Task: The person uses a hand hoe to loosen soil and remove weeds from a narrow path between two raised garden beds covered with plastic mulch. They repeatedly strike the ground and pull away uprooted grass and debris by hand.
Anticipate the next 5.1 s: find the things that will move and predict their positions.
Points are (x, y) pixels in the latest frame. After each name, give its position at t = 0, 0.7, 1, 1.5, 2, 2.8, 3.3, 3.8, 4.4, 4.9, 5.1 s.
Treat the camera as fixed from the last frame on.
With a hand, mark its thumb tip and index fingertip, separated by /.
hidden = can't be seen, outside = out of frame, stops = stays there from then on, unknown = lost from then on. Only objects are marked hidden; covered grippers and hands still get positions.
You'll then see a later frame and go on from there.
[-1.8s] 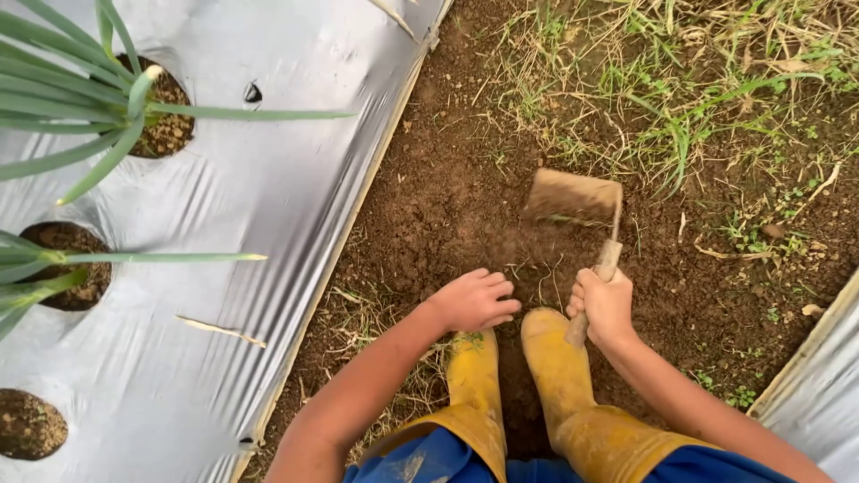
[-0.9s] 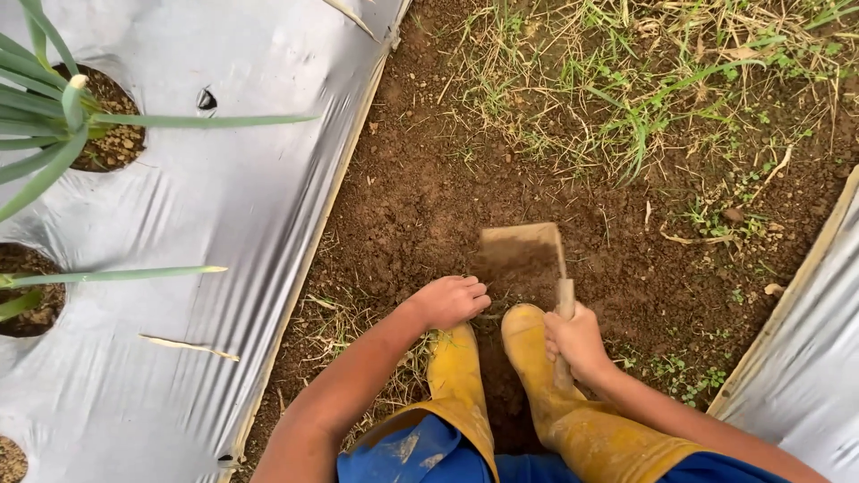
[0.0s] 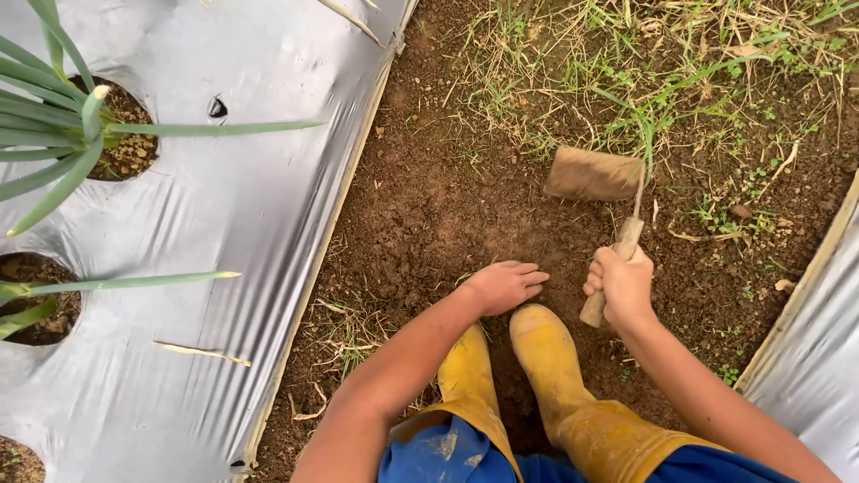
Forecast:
hand hoe with wooden handle: (623, 201) (553, 241) (596, 180) (572, 195) (522, 259) (585, 234) (558, 262) (604, 189) (574, 260) (573, 268) (605, 253)
left hand: (524, 294)/(536, 289) (497, 313)/(493, 305) (484, 307)/(483, 303) (468, 303)/(455, 300) (487, 301)/(504, 277) (508, 306)/(507, 300) (522, 291)/(541, 279) (499, 287)/(506, 281) (507, 281)/(506, 283) (496, 284)/(495, 285) (476, 291)/(477, 289)
right hand: (598, 255)/(603, 254) (547, 303)/(544, 302) (571, 238)/(574, 232) (550, 250)/(553, 247) (529, 311)/(529, 311) (574, 288)/(573, 287) (556, 315)/(554, 317) (575, 245)/(578, 254) (573, 319)/(572, 317) (573, 323)/(571, 322) (597, 309)/(596, 307)

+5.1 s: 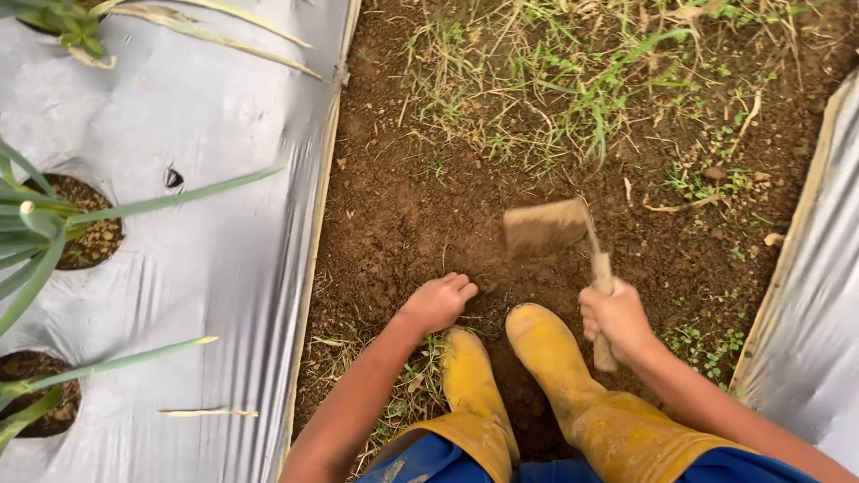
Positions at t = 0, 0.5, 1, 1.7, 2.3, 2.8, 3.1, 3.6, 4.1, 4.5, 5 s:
hand hoe with wooden handle: (580, 241) (709, 162) (777, 170) (731, 221) (739, 209) (759, 156) (828, 120) (775, 149) (778, 174) (739, 190) (757, 210)
left hand: (465, 298)/(466, 297) (461, 297)/(455, 298) (419, 328)/(418, 328) (592, 229)/(589, 217) (634, 185)/(665, 159) (582, 230)/(600, 213) (579, 254)/(579, 251) (566, 259)/(569, 260) (554, 267)/(584, 262) (578, 261)/(608, 263) (608, 257)/(608, 251)
right hand: (581, 299)/(581, 296) (669, 218)/(663, 222) (724, 217)/(737, 222) (709, 263)/(699, 265) (743, 249)/(721, 260) (753, 195)/(730, 205) (792, 163)/(776, 170) (743, 192)/(726, 203) (754, 215)/(731, 223) (727, 228)/(713, 251) (750, 254)/(731, 265)

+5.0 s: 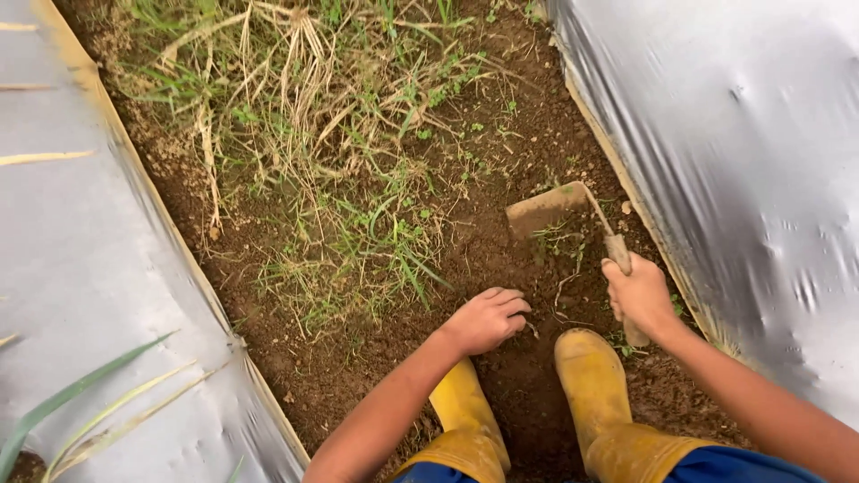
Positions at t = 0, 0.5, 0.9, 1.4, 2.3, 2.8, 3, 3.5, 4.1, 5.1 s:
hand hoe with wooden handle: (585, 223) (612, 248) (621, 219) (646, 288) (650, 299) (656, 290) (658, 287) (663, 288) (618, 257) (642, 350)
left hand: (520, 328)/(515, 326) (532, 304)/(545, 301) (542, 299)/(560, 288) (576, 311)/(620, 289) (632, 355)/(660, 340) (638, 334)/(665, 312) (625, 338)/(659, 311) (628, 380)/(669, 356) (595, 375)/(632, 355) (585, 385)/(622, 379)
right hand: (608, 262)/(603, 280) (632, 296)/(629, 317) (632, 262)/(628, 286) (649, 342)/(649, 357) (672, 350)/(667, 375) (673, 329)/(692, 324) (677, 334)/(691, 329) (688, 338)/(692, 334) (648, 300)/(649, 297) (668, 404)/(671, 397)

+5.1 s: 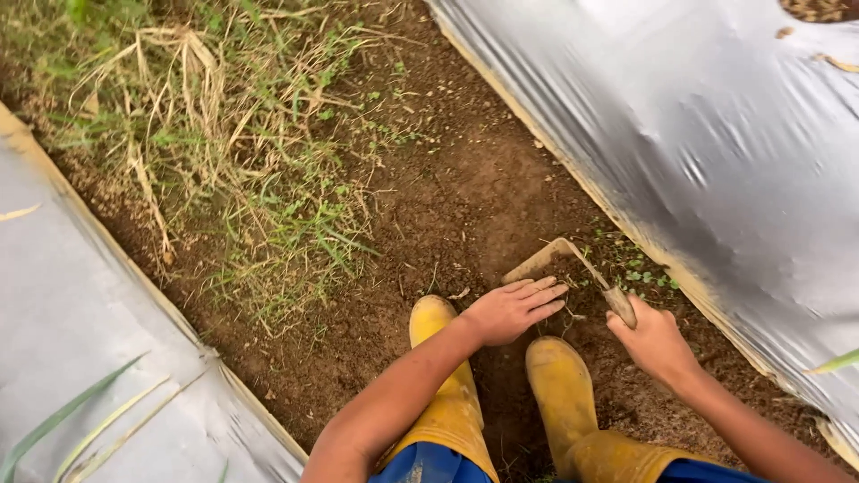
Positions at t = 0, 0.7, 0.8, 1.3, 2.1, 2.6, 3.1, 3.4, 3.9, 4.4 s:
hand hoe with wooden handle: (581, 272) (601, 254) (574, 223) (639, 293) (640, 293) (562, 268) (571, 272) (591, 261) (591, 265) (555, 217)
left hand: (533, 317)/(562, 302) (555, 331)/(596, 326) (552, 329)/(594, 322) (558, 329)/(600, 318) (571, 337)/(601, 336) (546, 338)/(572, 333) (538, 333)/(569, 326) (537, 330)/(573, 324) (539, 313)/(577, 312) (541, 301)/(566, 301)
right hand: (610, 316)/(619, 312) (628, 293)/(636, 312) (597, 249)/(599, 267) (659, 349)/(655, 353) (657, 343)/(661, 364) (596, 308)/(610, 322) (603, 312)/(609, 314) (614, 313)/(617, 321) (624, 313)/(626, 300) (568, 261)/(567, 266)

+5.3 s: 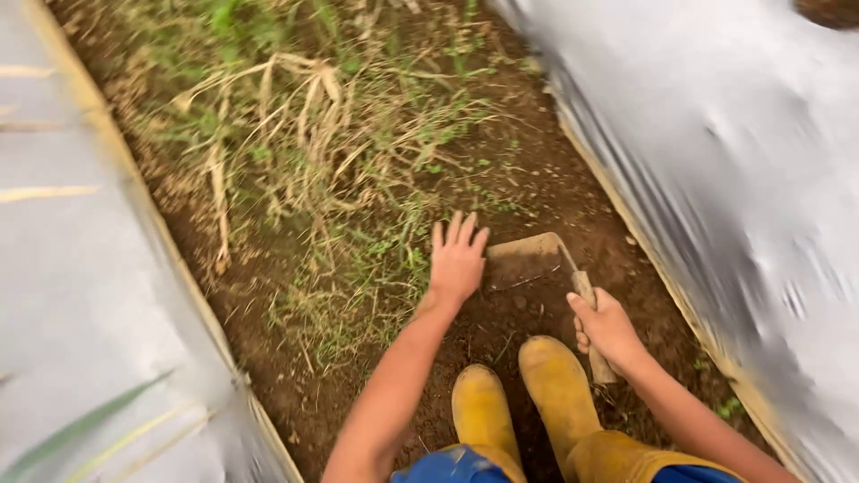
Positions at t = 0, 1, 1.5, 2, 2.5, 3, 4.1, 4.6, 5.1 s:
hand hoe with wooden handle: (558, 264) (540, 98) (515, 116) (495, 127) (478, 141) (477, 155) (478, 233) (499, 237) (493, 261)
tuft of green grass: (413, 262) (413, 262) (413, 262) (413, 262) (413, 262) (413, 262) (449, 289) (458, 313) (468, 318)
left hand: (482, 261)/(485, 231) (426, 277)/(417, 235) (427, 283)/(406, 281) (425, 282)/(411, 285) (420, 291)/(412, 284) (420, 294)/(416, 285) (440, 282)/(447, 258) (434, 314)/(452, 281) (456, 314)/(470, 278)
right hand: (573, 296)/(573, 304) (526, 157)/(526, 150) (508, 178)/(508, 173) (479, 187)/(480, 181) (470, 202)/(469, 196) (470, 217)/(469, 209) (487, 280)/(488, 278) (504, 283)/(503, 283) (501, 307)/(502, 312)

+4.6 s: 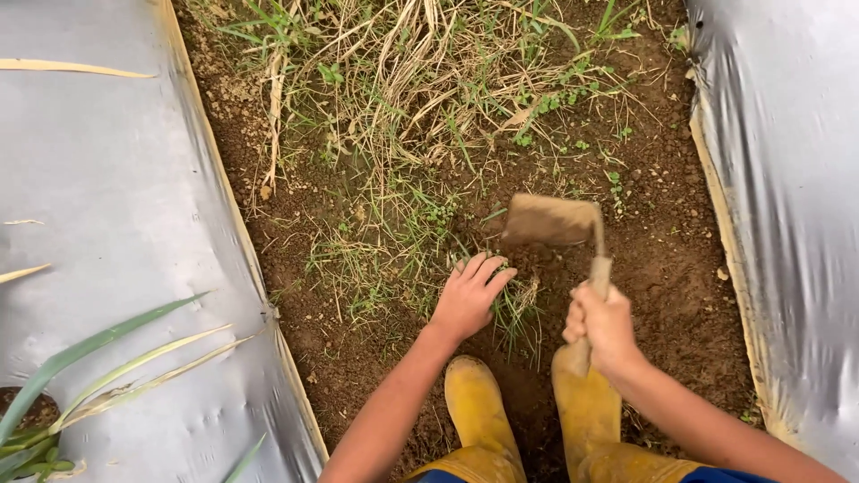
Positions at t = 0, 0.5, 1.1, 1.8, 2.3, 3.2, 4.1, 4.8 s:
hand hoe with wooden handle: (585, 243) (571, 269) (572, 285) (549, 281) (571, 264) (575, 189) (513, 274) (516, 282)
tuft of green grass: (513, 309) (524, 318) (513, 329) (517, 331) (519, 340) (513, 352) (503, 342) (503, 336)
left hand: (483, 300)/(513, 273) (508, 309)/(537, 278) (505, 327)/(521, 302) (502, 324)/(531, 298) (503, 330)/(518, 307) (483, 349)/(504, 327) (488, 340)/(500, 306) (482, 338)/(502, 302)
right hand: (577, 294)/(576, 295) (567, 320)/(568, 326) (566, 338)/(565, 347) (554, 335)/(554, 340) (567, 317)/(563, 323) (550, 252)/(550, 258) (522, 329)/(523, 333) (526, 339)/(527, 340)

